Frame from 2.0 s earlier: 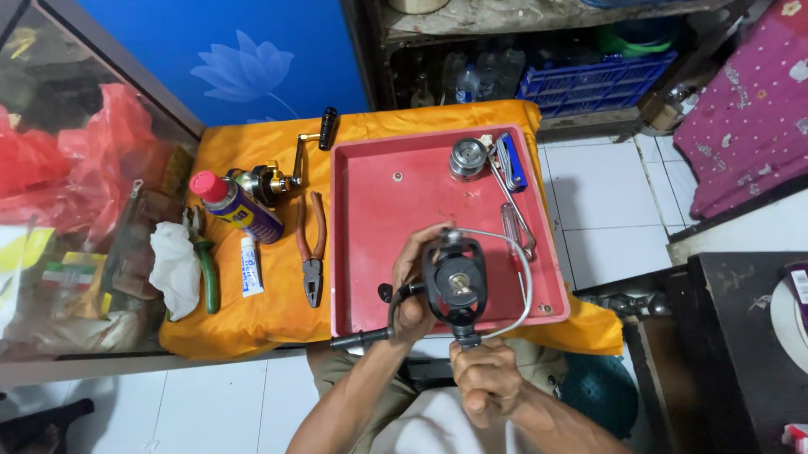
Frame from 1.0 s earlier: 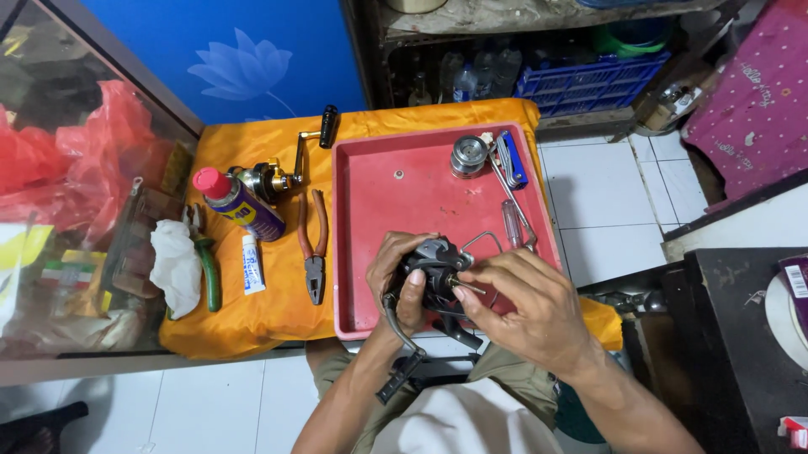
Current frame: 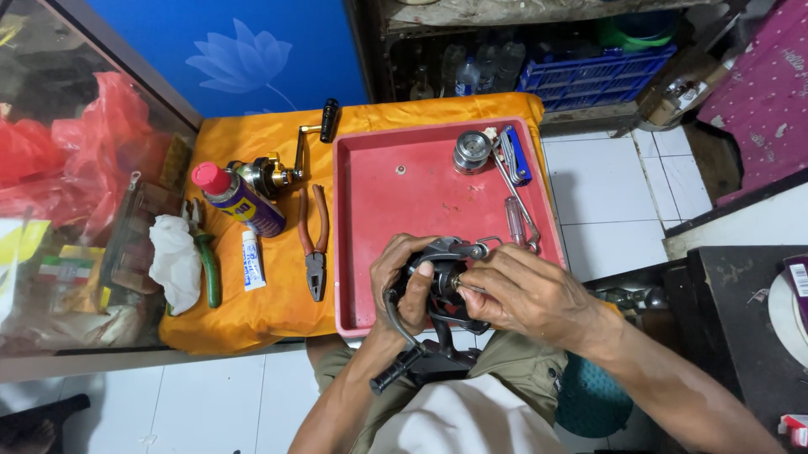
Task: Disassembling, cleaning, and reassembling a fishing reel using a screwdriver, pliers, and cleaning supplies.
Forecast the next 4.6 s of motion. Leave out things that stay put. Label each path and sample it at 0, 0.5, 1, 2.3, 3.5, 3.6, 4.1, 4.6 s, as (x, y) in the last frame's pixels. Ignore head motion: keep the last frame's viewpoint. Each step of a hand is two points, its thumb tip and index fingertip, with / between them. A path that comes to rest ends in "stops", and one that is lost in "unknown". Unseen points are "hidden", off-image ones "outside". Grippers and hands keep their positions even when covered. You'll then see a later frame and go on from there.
black spinning fishing reel: (442, 276) (445, 276) (440, 277) (434, 274) (400, 266) (385, 267) (404, 276) (414, 273)
clear-handled screwdriver: (515, 224) (515, 224) (515, 224) (515, 224) (515, 224) (515, 224) (521, 247) (524, 227)
left hand: (427, 265)/(444, 240) (432, 258)/(450, 241) (423, 248)/(452, 242) (428, 277)/(433, 240) (374, 246)/(392, 240) (361, 253)/(374, 245) (377, 257)/(390, 251) (389, 253)/(405, 256)
right hand: (462, 284)/(461, 281) (462, 290)/(462, 282) (464, 289)/(461, 278) (458, 285)/(458, 279) (520, 275)/(521, 257) (530, 247)/(528, 232) (499, 241)/(507, 208) (576, 225)/(650, 165)

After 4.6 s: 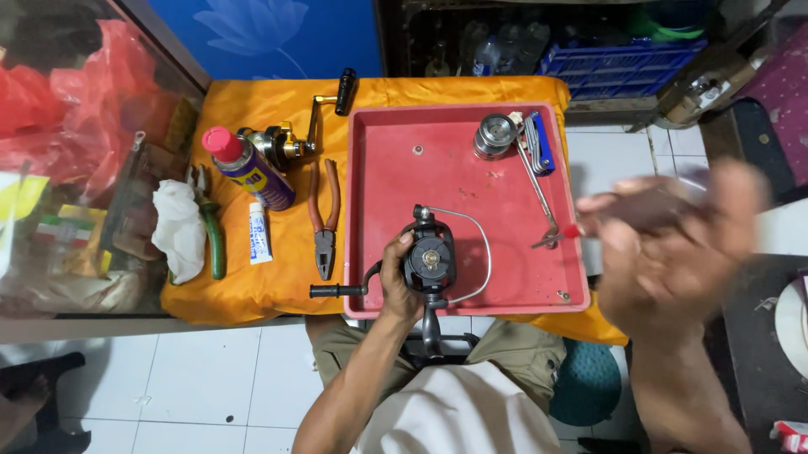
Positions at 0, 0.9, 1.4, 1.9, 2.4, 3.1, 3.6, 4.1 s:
black spinning fishing reel: (429, 259) (440, 261) (442, 260) (442, 260) (441, 261) (442, 263) stops
clear-handled screwdriver: (606, 223) (517, 274) (509, 285) (511, 277) (512, 275) (516, 262) (531, 269) (526, 267)
left hand: (406, 237)/(422, 241) (422, 238)/(437, 248) (423, 237)/(436, 249) (423, 237)/(434, 252) (423, 239)/(434, 252) (421, 241)/(435, 251) (427, 247)/(445, 247) (424, 245)/(446, 244)
right hand: (621, 223)/(717, 164) (532, 286)/(612, 271) (542, 301)/(514, 266) (530, 287)/(584, 265) (536, 292)/(607, 281) (545, 276)/(596, 253) (542, 274)/(621, 265) (569, 279)/(600, 267)

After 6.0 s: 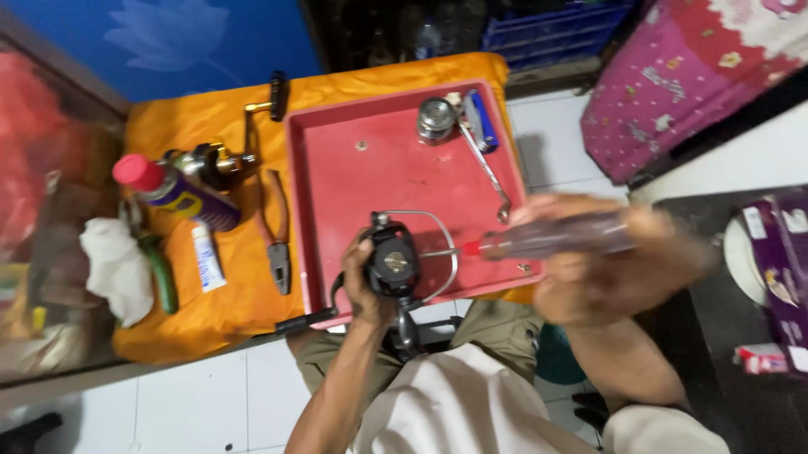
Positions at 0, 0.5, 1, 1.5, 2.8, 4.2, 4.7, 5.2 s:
black spinning fishing reel: (393, 264) (403, 264) (408, 265) (403, 259) (358, 265) (336, 295) (291, 308) (270, 315)
clear-handled screwdriver: (518, 242) (497, 232) (492, 214) stops
left hand: (366, 245)/(388, 232) (380, 247)/(390, 250) (385, 248)/(405, 238) (398, 252)/(405, 224) (332, 255)/(344, 238) (311, 288)/(321, 256) (253, 307)/(276, 303) (234, 316)/(254, 313)
right hand: (623, 209)/(525, 221) (474, 188)/(465, 160) (472, 210)/(466, 192) (427, 268)/(429, 260) (477, 154)/(481, 137) (386, 325)/(388, 255) (264, 241)/(281, 226) (248, 209)/(269, 182)

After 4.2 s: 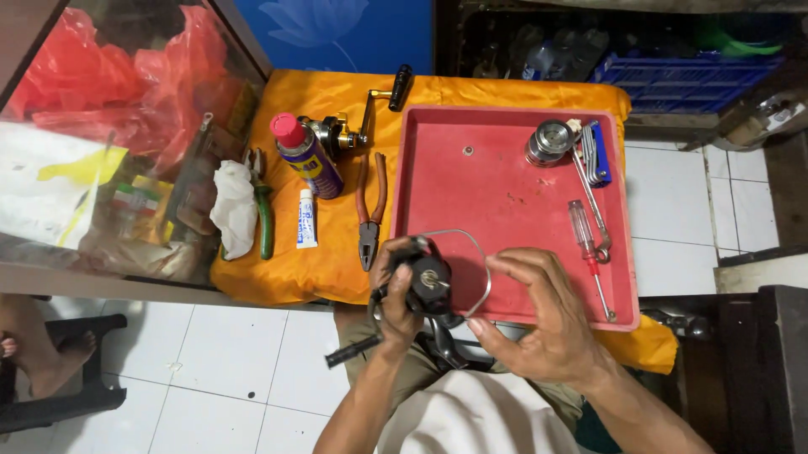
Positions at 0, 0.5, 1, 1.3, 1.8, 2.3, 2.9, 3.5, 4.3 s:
black spinning fishing reel: (424, 280) (377, 281) (356, 283) (362, 289) (368, 290) (435, 282) (487, 275) (495, 273) (494, 278)
red-handled pliers: (370, 216) (370, 216) (374, 212) (363, 195) (376, 211) (584, 212) (615, 287) (593, 278) (597, 312)
left hand: (406, 268)/(417, 241) (345, 270)/(365, 273) (326, 274)/(343, 277) (336, 277)/(349, 281) (339, 279)/(356, 285) (414, 262)/(423, 262) (471, 250)/(486, 256) (485, 247)/(495, 254) (486, 249)/(497, 254)
right hand: (477, 320)/(496, 255) (365, 214)/(382, 205) (346, 182)/(371, 162) (348, 191)/(360, 184) (399, 165)/(385, 136) (708, 174)/(661, 162) (777, 303)/(655, 245) (799, 350)/(616, 250) (687, 358)/(644, 324)

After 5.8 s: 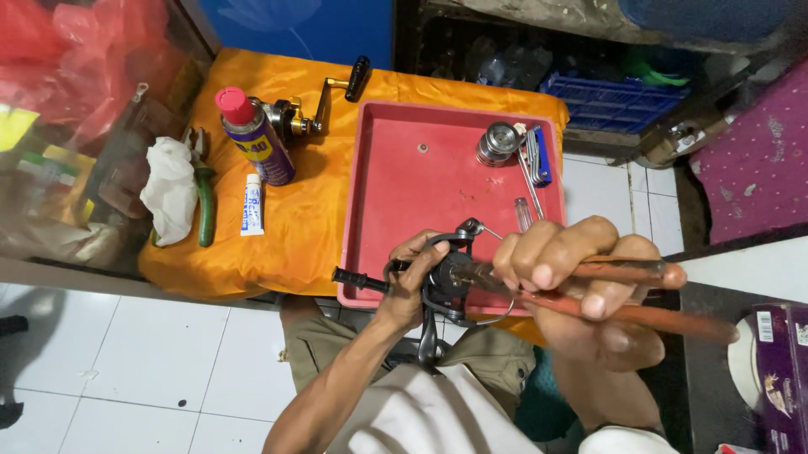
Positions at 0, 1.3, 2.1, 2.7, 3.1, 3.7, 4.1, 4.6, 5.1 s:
black spinning fishing reel: (448, 274) (445, 270) (444, 270) (442, 272) (445, 279) (423, 271) (408, 265) (400, 265) (396, 260)
red-handled pliers: (549, 288) (543, 298) (540, 303) (533, 302) (544, 317) (604, 292) (484, 281) (459, 267) (459, 266)
left hand: (442, 246)/(451, 250) (436, 244)/(448, 246) (437, 244)/(449, 243) (435, 246)/(446, 250) (437, 249)/(441, 261) (410, 242)/(426, 248) (390, 241)/(403, 238) (397, 251)/(395, 238) (397, 251)/(388, 236)
right hand: (615, 332)/(591, 306) (606, 346)/(584, 306) (579, 360)/(557, 322) (582, 300)/(555, 317) (598, 352)/(564, 354) (706, 315)/(693, 293) (444, 298)/(442, 258) (428, 281)/(423, 264) (429, 270)/(438, 264)

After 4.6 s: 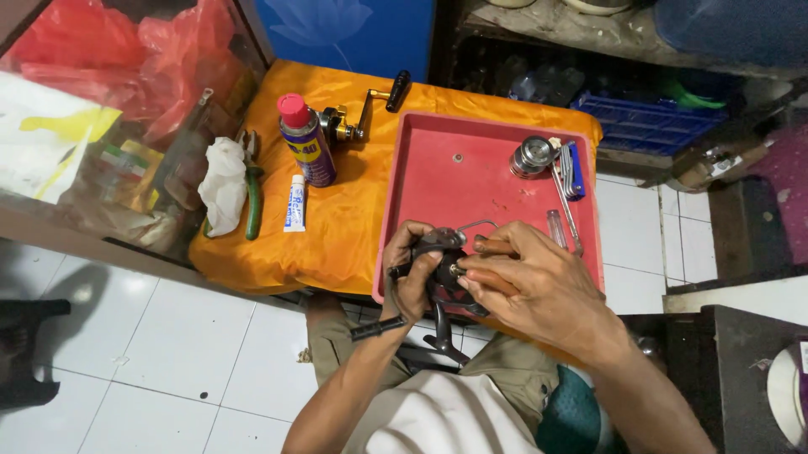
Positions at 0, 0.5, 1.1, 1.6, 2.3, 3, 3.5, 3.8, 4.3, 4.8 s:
black spinning fishing reel: (438, 266) (436, 261) (440, 260) (442, 257) (446, 260) (305, 306) (340, 287) (345, 283) (437, 250) (529, 247)
red-handled pliers: (495, 271) (495, 270) (501, 268) (499, 257) (513, 271) (364, 201) (356, 198) (361, 211) stops
left hand: (435, 254)/(433, 241) (438, 252)/(428, 238) (442, 251)/(431, 237) (446, 250)/(436, 236) (435, 238)/(441, 234) (280, 293)/(296, 276) (320, 275)/(332, 262) (324, 274)/(336, 261) (409, 238)/(428, 222) (461, 302)/(454, 273)
right hand: (466, 281)/(462, 265) (467, 271)/(476, 266) (471, 273)/(485, 273) (474, 276)/(472, 263) (486, 268)/(474, 244) (351, 151)/(349, 153) (336, 184)/(362, 157) (357, 199)/(366, 156) (456, 383)/(445, 360) (540, 330)/(535, 356)

